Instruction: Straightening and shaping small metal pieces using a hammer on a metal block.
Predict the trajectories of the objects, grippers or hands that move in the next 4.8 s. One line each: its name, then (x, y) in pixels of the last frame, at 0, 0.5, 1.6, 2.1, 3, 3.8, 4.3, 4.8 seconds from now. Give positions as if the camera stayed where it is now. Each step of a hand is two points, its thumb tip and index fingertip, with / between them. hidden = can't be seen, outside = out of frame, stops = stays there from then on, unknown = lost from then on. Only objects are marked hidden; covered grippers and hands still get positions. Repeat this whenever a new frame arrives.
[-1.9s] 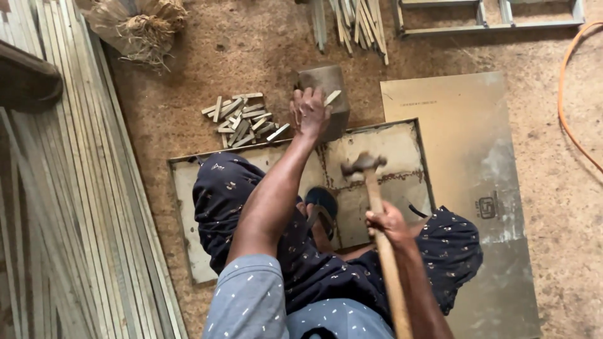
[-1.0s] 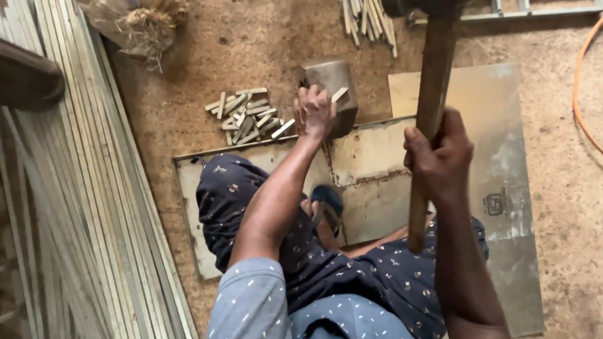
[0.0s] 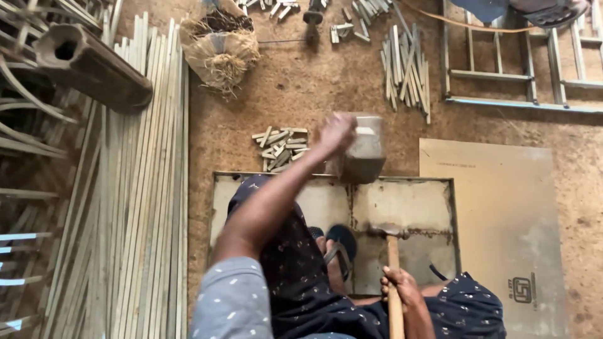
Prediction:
ball-peen hammer with wooden handle: (394, 281) (400, 285) (414, 290) (424, 305) (404, 297) (392, 301) (375, 307) (364, 298)
short flat metal piece: hidden hidden hidden hidden hidden (372, 150) (357, 157) (352, 153)
left hand: (349, 129)/(347, 125) (299, 189)/(303, 193) (288, 205)/(287, 201) (301, 156)/(292, 154) (276, 149)/(277, 141) (375, 148)/(376, 148) (362, 155)/(363, 155) (365, 155)/(366, 145)
right hand: (385, 269)/(387, 272) (392, 281)/(393, 283) (404, 275)/(405, 278) (418, 270)/(415, 280) (393, 282)/(393, 278) (381, 275)/(382, 279) (368, 279)/(373, 285) (362, 272)/(370, 272)

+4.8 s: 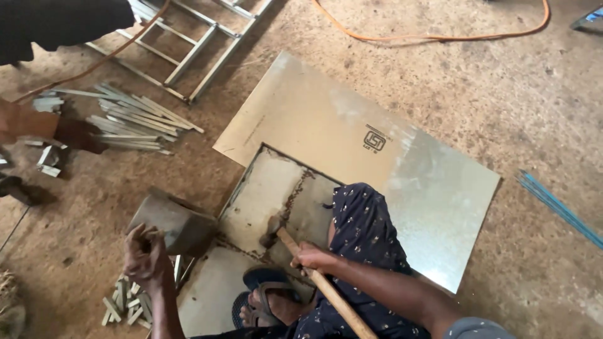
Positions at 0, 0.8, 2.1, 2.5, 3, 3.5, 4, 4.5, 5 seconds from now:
ball-peen hammer with wooden handle: (313, 273) (308, 258) (226, 228) (177, 213) (269, 254) (242, 219) (249, 235) (234, 211) (249, 233)
short flat metal piece: (144, 245) (175, 217) (175, 216) (176, 217) (171, 214) (173, 217) (177, 222) (173, 219) (179, 220)
left hand: (156, 231)/(146, 224) (184, 225)/(179, 227) (180, 218)/(179, 218) (179, 216)/(174, 219) (173, 218)/(162, 216) (171, 225)/(169, 227) (175, 229)/(169, 228) (174, 229)/(164, 227) (174, 225)/(173, 228)
right hand: (291, 263)/(296, 254) (288, 262)/(291, 249) (238, 243)/(241, 234) (180, 252)/(176, 221) (257, 265)/(260, 252) (248, 258)/(249, 238) (236, 242)/(238, 230) (240, 253)/(241, 230) (232, 238)/(231, 216)

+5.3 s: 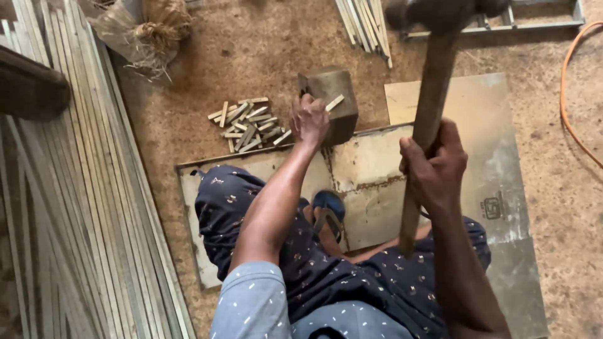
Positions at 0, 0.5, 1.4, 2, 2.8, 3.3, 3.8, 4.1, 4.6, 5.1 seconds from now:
ball-peen hammer with wooden handle: (428, 118) (383, 199) (363, 231) (364, 232) (365, 236) (372, 242) (407, 188) (443, 102) (389, 184) (380, 127)
short flat metal piece: (333, 105) (332, 98) (321, 104) (321, 106) (320, 109) (324, 102) (334, 101) stops
left hand: (322, 107)/(321, 108) (321, 106)/(317, 107) (311, 110)/(309, 107) (312, 112)/(309, 109) (308, 114)/(301, 114) (314, 112)/(309, 109) (328, 109)/(322, 108) (328, 110)/(323, 108) (324, 104)/(320, 108) (326, 105)/(320, 104)
right hand: (401, 138)/(414, 125) (371, 194)/(371, 180) (355, 218)/(358, 220) (357, 219)/(360, 221) (358, 223)/(361, 225) (363, 219)/(361, 223) (394, 191)/(398, 181) (407, 121)/(424, 113) (377, 200)/(381, 193) (383, 155)/(392, 133)

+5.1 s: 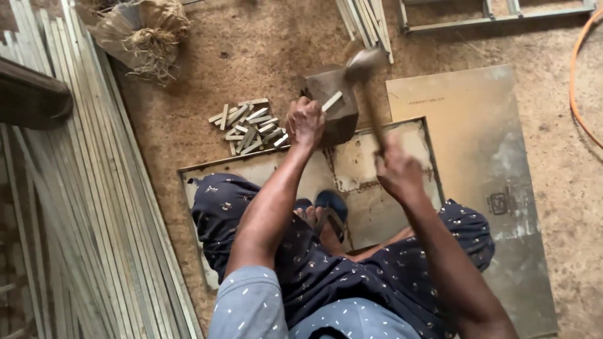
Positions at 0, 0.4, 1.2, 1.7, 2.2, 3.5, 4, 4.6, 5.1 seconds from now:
ball-peen hammer with wooden handle: (376, 127) (454, 92) (523, 128) (388, 178) (383, 245) (368, 136) (513, 127) (406, 128) (401, 168)
short flat metal piece: (331, 103) (329, 100) (324, 97) (324, 91) (313, 94) (326, 103) (329, 101) stops
left hand: (321, 107)/(314, 106) (319, 109)/(315, 110) (317, 103)/(312, 105) (318, 104)/(312, 102) (318, 93)/(317, 85) (319, 107)/(315, 107) (324, 109)/(318, 102) (324, 108)/(320, 105) (318, 104)/(313, 98)
right hand: (381, 156)/(388, 133) (422, 125)/(441, 121) (463, 133)/(494, 114) (376, 178)/(380, 169) (370, 227)/(372, 228) (373, 156)/(384, 138) (456, 160)/(472, 147) (392, 149)/(400, 129) (383, 172)/(390, 163)

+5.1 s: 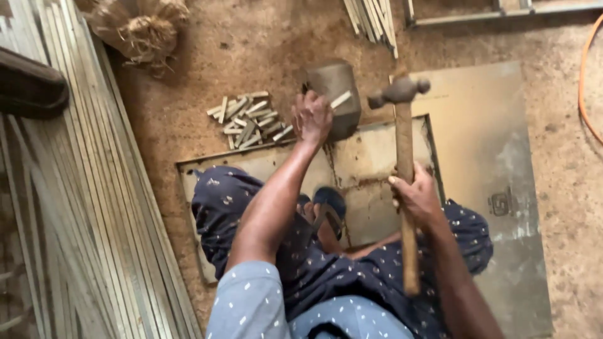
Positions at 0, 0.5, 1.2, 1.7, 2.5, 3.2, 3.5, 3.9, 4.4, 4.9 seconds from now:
ball-peen hammer with wooden handle: (406, 174) (382, 237) (391, 218) (393, 225) (394, 219) (379, 239) (379, 238) (383, 246) (426, 192) (388, 178)
short flat metal piece: (339, 101) (312, 60) (235, 39) hidden hidden hidden hidden hidden hidden hidden
short flat metal piece: hidden hidden hidden hidden hidden (317, 83) (334, 104) (334, 107) (338, 95) (331, 100)
left hand: (325, 103)/(320, 97) (306, 66)/(300, 69) (237, 56)/(230, 51) (229, 127)/(229, 121) (254, 98)/(251, 96) (327, 87)/(321, 84) (330, 109)/(329, 100) (325, 109)/(326, 106) (339, 103)/(338, 93) (333, 100)/(332, 90)
right hand: (388, 178)/(395, 168) (371, 221)/(374, 224) (384, 224)/(383, 221) (384, 220)/(382, 217) (386, 220)/(383, 216) (368, 221)/(370, 222) (370, 218)/(373, 220) (372, 218)/(374, 220) (407, 208)/(420, 195) (374, 182)/(381, 157)

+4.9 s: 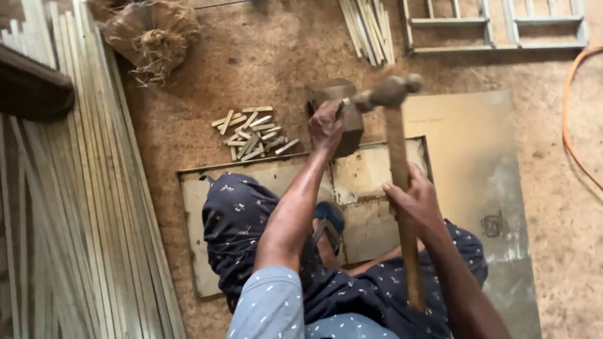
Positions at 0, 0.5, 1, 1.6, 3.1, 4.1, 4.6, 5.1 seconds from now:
ball-peen hammer with wooden handle: (400, 179) (449, 132) (409, 222) (388, 170) (400, 191) (378, 243) (384, 249) (463, 122)
left hand: (345, 103)/(344, 94) (348, 103)/(345, 94) (335, 108)/(339, 107) (332, 109)/(332, 113) (330, 110)/(329, 110) (340, 103)/(342, 99) (342, 111)/(337, 109) (336, 115)/(336, 111)
right hand: (387, 183)/(394, 159) (419, 162)/(438, 147) (391, 236)/(399, 220) (379, 178)/(387, 167) (385, 192)/(391, 177) (369, 234)/(370, 235) (373, 229)/(377, 226) (423, 136)/(443, 128)

